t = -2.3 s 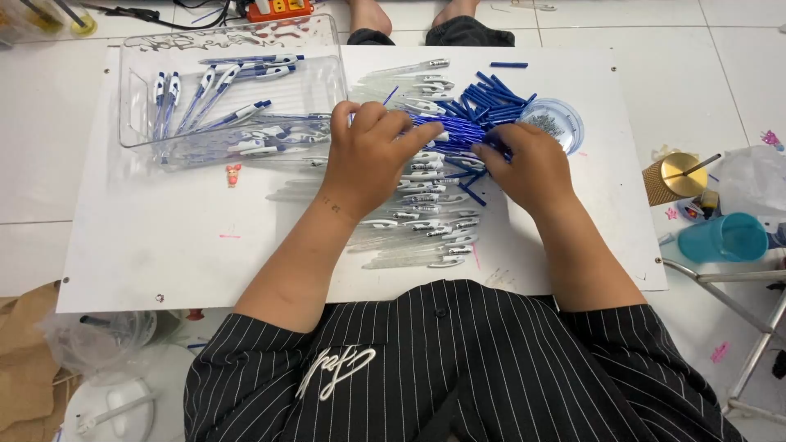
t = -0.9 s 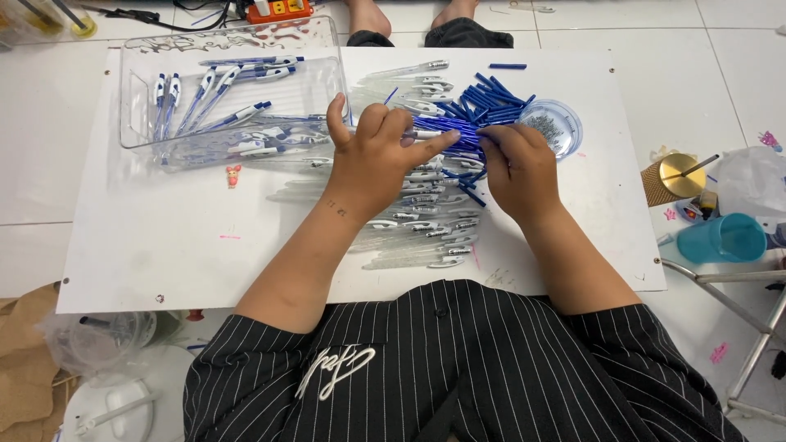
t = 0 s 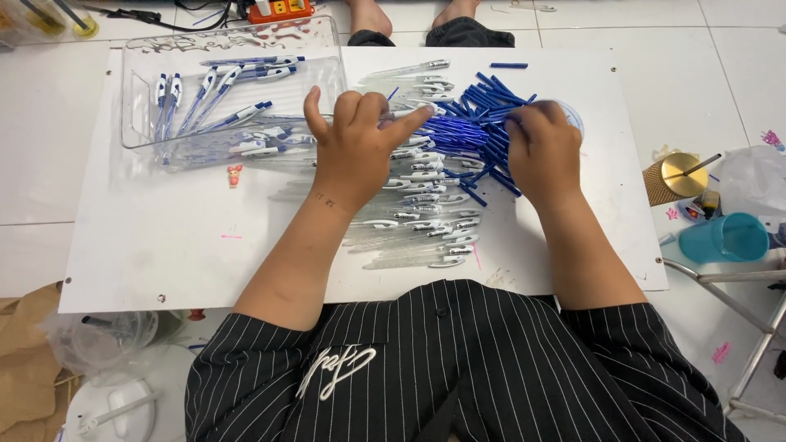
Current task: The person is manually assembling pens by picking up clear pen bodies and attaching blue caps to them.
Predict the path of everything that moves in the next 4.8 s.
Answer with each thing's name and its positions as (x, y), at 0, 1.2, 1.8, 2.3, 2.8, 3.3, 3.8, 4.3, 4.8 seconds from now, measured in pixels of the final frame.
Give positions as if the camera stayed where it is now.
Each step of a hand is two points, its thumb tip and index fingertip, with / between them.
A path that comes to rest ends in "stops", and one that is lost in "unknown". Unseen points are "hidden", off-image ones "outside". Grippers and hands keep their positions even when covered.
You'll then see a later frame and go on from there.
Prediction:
clear pen with white clip: (375, 117) (400, 138) (401, 137) (388, 146) hidden hidden hidden hidden hidden
clear pens with blue ends: (215, 97) (215, 97) (215, 97) (215, 97) (215, 97) (227, 80) (253, 46) (413, 158) (416, 168)
left hand: (388, 119)/(422, 109) (425, 152)/(443, 155) (428, 149)/(441, 155) (397, 149)/(419, 142) (321, 102)/(344, 74) (256, 81)/(270, 65) (267, 47)/(266, 43) (432, 167)/(445, 151) (441, 176)/(457, 152)
right hand: (515, 122)/(510, 116) (460, 156)/(459, 152) (458, 160)/(454, 156) (546, 111)/(550, 105) (565, 115)/(569, 119) (547, 120)/(558, 116) (537, 118)/(542, 111) (474, 152)/(466, 142) (469, 159)/(463, 162)

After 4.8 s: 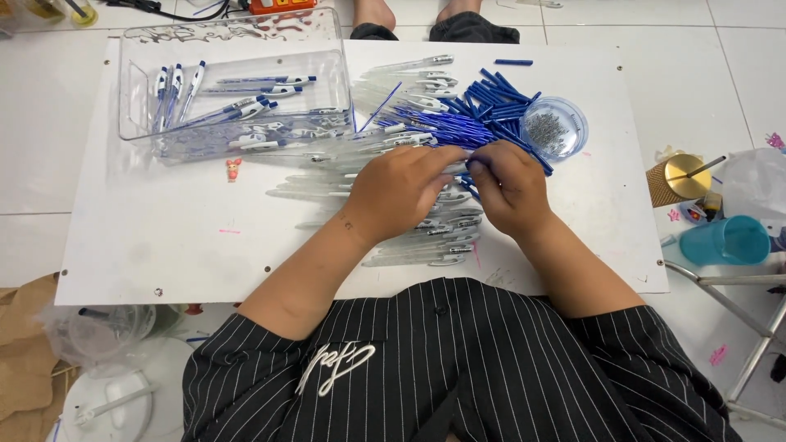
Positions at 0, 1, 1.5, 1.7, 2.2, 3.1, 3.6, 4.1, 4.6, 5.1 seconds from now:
clear pens with blue ends: (424, 169) (402, 145) (403, 139) (405, 145) (403, 141) (370, 119) (402, 146) (399, 141) (380, 138) hidden
left hand: (447, 177)/(465, 152) (416, 149)/(439, 129) (418, 154)/(441, 158) (421, 157)/(443, 163) (425, 155)/(442, 162) (389, 121)/(415, 119) (428, 153)/(448, 157) (425, 149)/(437, 150) (390, 146)/(405, 139) (301, 64)/(297, 48)
right hand: (476, 160)/(469, 162) (530, 128)/(532, 123) (473, 160)/(471, 136) (459, 172)/(455, 159) (457, 170)/(450, 156) (509, 130)/(508, 126) (461, 167)/(456, 157) (464, 164)/(465, 156) (559, 136)/(566, 126) (571, 145)/(568, 139)

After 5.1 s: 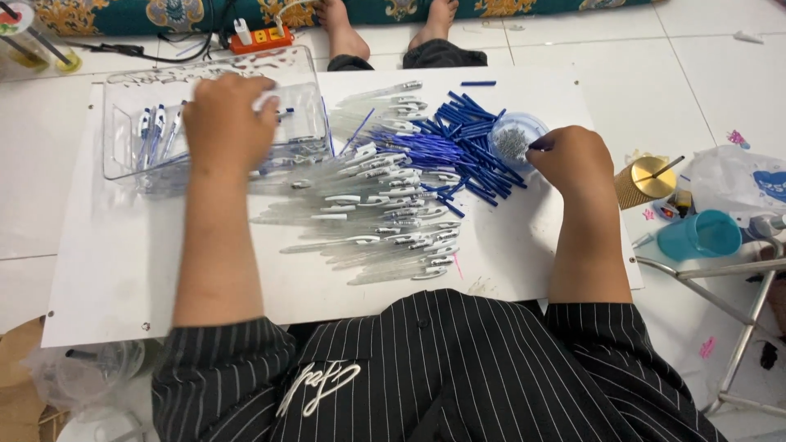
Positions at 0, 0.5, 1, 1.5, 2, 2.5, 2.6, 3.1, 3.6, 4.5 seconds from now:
clear pens with blue ends and white clips: (240, 128) (245, 129) (275, 89) (384, 171) (382, 160) (384, 156) (384, 153) (384, 156) (363, 147) (389, 196)
left hand: (276, 99)/(272, 84) (248, 135)/(260, 128) (286, 91)/(297, 76) (404, 174)/(422, 160) (396, 164)/(426, 154) (398, 165)/(422, 153) (399, 166)/(422, 152) (404, 167)/(420, 157) (389, 162)/(408, 152) (417, 210)/(429, 207)
right hand: (536, 156)/(533, 151) (525, 142)/(527, 139) (466, 151)/(465, 128) (437, 169)/(434, 160) (436, 161)/(435, 156) (435, 160)/(430, 166) (443, 158)/(432, 167) (452, 167)/(442, 176) (461, 160)/(447, 173) (480, 257)/(471, 247)

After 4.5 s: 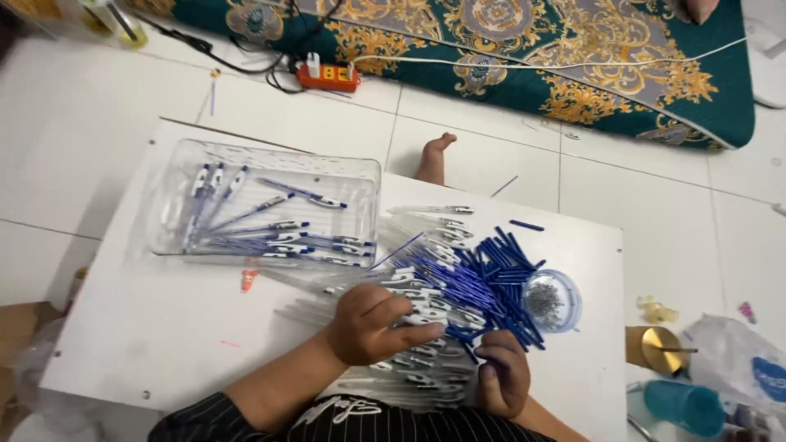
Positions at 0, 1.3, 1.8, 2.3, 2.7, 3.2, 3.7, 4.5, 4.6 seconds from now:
clear pens with blue ends and white clips: (403, 317) (378, 247) (383, 248) (408, 256) (407, 258) (395, 252) (376, 242) (415, 262) (414, 265)
left hand: (429, 323)/(443, 330) (387, 247)/(415, 240) (394, 247)/(422, 241) (422, 262)/(445, 262) (421, 264)/(439, 269) (401, 265)/(431, 257) (378, 258)/(402, 249) (425, 275)/(456, 265) (424, 274)/(452, 265)
right hand: (488, 367)/(479, 351) (514, 225)/(513, 224) (497, 245)/(502, 228) (448, 264)/(441, 251) (443, 269)/(436, 256) (472, 252)/(464, 242) (488, 238)/(483, 229) (454, 262)/(451, 256) (458, 260)/(456, 252)

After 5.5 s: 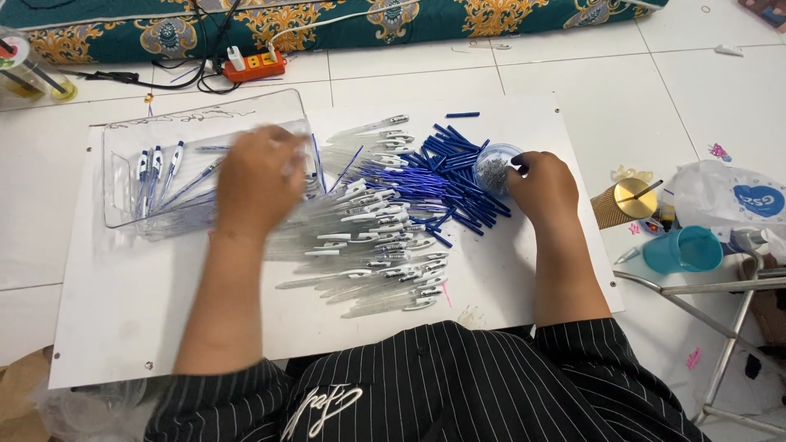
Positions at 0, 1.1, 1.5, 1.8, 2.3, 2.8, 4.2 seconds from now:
clear pens with blue refills: hidden (283, 143) (393, 211) (391, 214) (403, 209) (369, 192) (386, 214)
left hand: (296, 155)/(303, 141) (307, 138)/(316, 124) (419, 213)/(426, 204) (417, 220)/(425, 208) (416, 214)/(427, 206) (393, 192)/(399, 179) (410, 219)/(417, 221)
right hand: (513, 171)/(518, 161) (461, 176)/(462, 165) (431, 211)/(425, 202) (425, 216)/(418, 210) (441, 202)/(434, 211) (468, 182)/(467, 180) (421, 226)/(413, 217)

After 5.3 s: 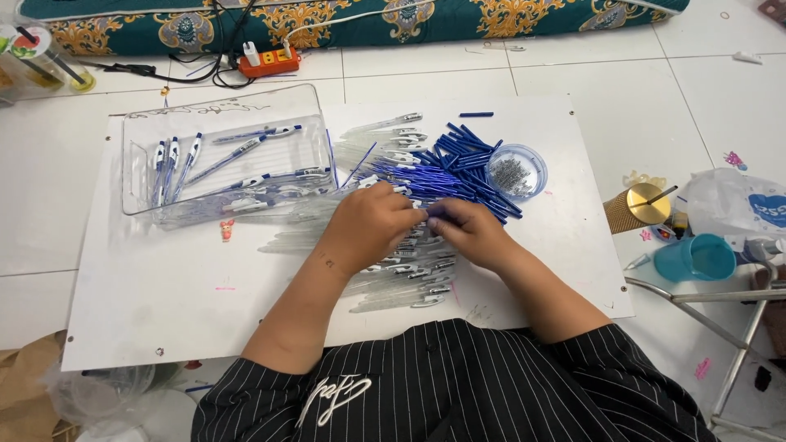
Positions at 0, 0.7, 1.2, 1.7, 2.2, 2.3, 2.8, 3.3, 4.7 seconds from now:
clear pens with blue refills: (395, 215) (368, 190) (408, 206) (388, 212) hidden hidden hidden hidden hidden
clear pen with blue cap: hidden hidden hidden hidden hidden hidden hidden (245, 177) (410, 218)
left hand: (410, 221)/(418, 220) (388, 193)/(395, 186) (425, 212)/(429, 211) (401, 219)/(405, 206) (380, 205)/(378, 187) (338, 162)/(332, 147) (267, 179)/(264, 171) (258, 181)/(262, 167) (427, 228)/(438, 215)
right hand: (430, 223)/(422, 217) (457, 200)/(456, 187) (440, 212)/(425, 212) (489, 166)/(486, 160) (501, 170)/(509, 157) (508, 166)/(515, 155) (499, 171)/(502, 163) (495, 174)/(496, 166) (443, 215)/(438, 220)

